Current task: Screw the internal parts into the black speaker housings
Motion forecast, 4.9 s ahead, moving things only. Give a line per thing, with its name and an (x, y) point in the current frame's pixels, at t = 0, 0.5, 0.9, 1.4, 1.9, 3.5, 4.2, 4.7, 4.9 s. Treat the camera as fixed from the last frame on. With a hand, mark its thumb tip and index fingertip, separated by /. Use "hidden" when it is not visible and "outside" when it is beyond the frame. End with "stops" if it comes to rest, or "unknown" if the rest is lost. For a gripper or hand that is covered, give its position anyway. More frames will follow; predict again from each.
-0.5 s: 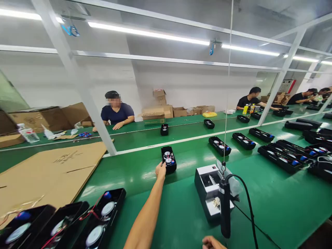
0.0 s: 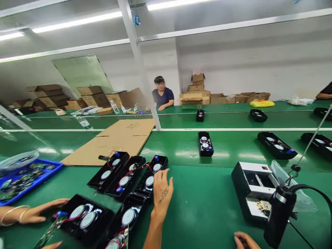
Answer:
black speaker housing: (153, 176) (168, 171) (199, 195) (210, 224) (211, 224) (214, 224) (215, 213) (217, 215) (218, 217)
left hand: (171, 177)/(171, 170) (169, 182)/(172, 182) (200, 224)/(207, 218) (191, 214)/(198, 210) (192, 209)/(195, 219) (203, 242)/(208, 239) (209, 226)/(203, 223) (211, 229)/(204, 225) (210, 235)/(208, 230)

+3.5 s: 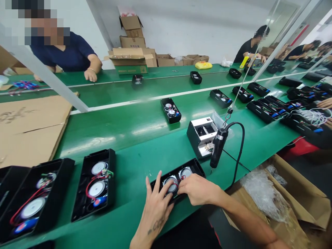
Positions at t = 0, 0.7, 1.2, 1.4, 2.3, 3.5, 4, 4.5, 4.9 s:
black electric screwdriver: (218, 147) (218, 147) (218, 147) (218, 147) (218, 147) (226, 145) (220, 156) (211, 172) (254, 116)
black speaker housing: (176, 181) (175, 174) (177, 174) (178, 175) (180, 178) stops
left hand: (170, 199)/(174, 194) (172, 186)/(167, 186) (174, 187)/(168, 188) (174, 191)/(172, 189) (173, 196)/(172, 195) (176, 191)/(175, 193) (179, 191)/(178, 193) (181, 192)/(179, 193) (178, 190)/(176, 192)
right hand: (186, 194)/(179, 199) (176, 184)/(169, 180) (173, 187)/(167, 182) (175, 188)/(171, 184) (193, 169)/(191, 161) (210, 153)/(214, 142) unknown

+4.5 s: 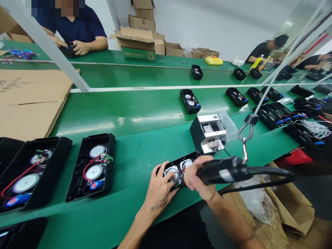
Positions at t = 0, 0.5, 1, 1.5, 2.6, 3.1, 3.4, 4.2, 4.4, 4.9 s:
black electric screwdriver: (220, 171) (266, 120) (250, 127) hidden hidden hidden (191, 191) (254, 152) (250, 138) (252, 140)
black speaker housing: (178, 172) (179, 171) (178, 170) (179, 170) (178, 171) (180, 171) (181, 172) (167, 176) stops
left hand: (178, 186)/(176, 186) (175, 183)/(173, 185) (173, 181)/(173, 183) (173, 180)/(173, 183) (177, 184)/(176, 185) (174, 183)/(180, 176) (171, 182)/(178, 181) (180, 180)/(179, 181) (179, 181)/(179, 181) (181, 180)/(180, 182)
right hand: (198, 172)/(203, 161) (261, 109)/(264, 114) (234, 121)/(241, 123) unknown

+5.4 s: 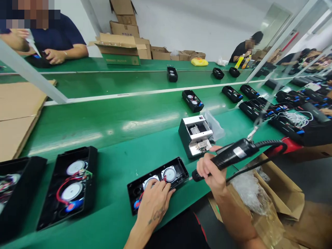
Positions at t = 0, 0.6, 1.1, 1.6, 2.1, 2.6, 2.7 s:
black electric screwdriver: (227, 157) (206, 165) (209, 169) (227, 161) (223, 133) (235, 135) (224, 132)
right hand: (206, 160)/(209, 152) (186, 167)/(191, 160) (185, 172)/(192, 166) (204, 158)/(212, 155) (205, 132)/(212, 132) (213, 132)/(222, 132) (206, 132)/(212, 132)

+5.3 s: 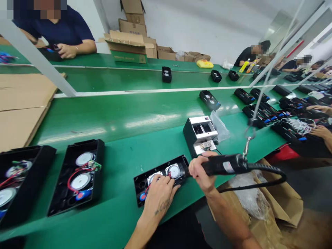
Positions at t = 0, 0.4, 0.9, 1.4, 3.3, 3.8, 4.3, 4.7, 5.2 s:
black electric screwdriver: (222, 165) (193, 154) (242, 156) (238, 156) (218, 147) stops
black speaker housing: (162, 179) (159, 181) (168, 179) (169, 179) (160, 105) stops
black speaker housing: (79, 175) (79, 175) (79, 175) (79, 175) (79, 175) (82, 179) (102, 178) (164, 179) (164, 178)
left hand: (176, 183)/(173, 186) (167, 183)/(169, 180) (176, 169)/(178, 168) (175, 165)/(178, 169) (129, 154)/(127, 149) (78, 208)/(91, 189) (96, 201)/(85, 192) (144, 198)/(147, 190) (151, 196)/(154, 186)
right hand: (193, 162)/(199, 155) (178, 156)/(184, 150) (214, 154)/(218, 149) (219, 152)/(222, 149) unknown

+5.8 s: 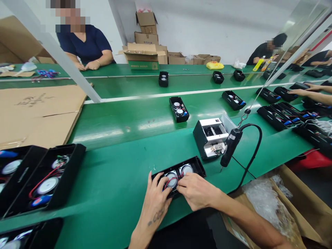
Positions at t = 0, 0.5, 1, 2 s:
black electric screwdriver: (230, 147) (230, 147) (230, 147) (240, 152)
black speaker housing: (178, 177) (177, 176) (183, 167) (183, 179)
left hand: (165, 193)/(172, 189) (164, 191)/(173, 185) (176, 181)/(173, 181) (171, 192)/(176, 194)
right hand: (184, 193)/(181, 193) (183, 190)/(176, 189) (180, 180)/(173, 175) (229, 149)/(232, 148)

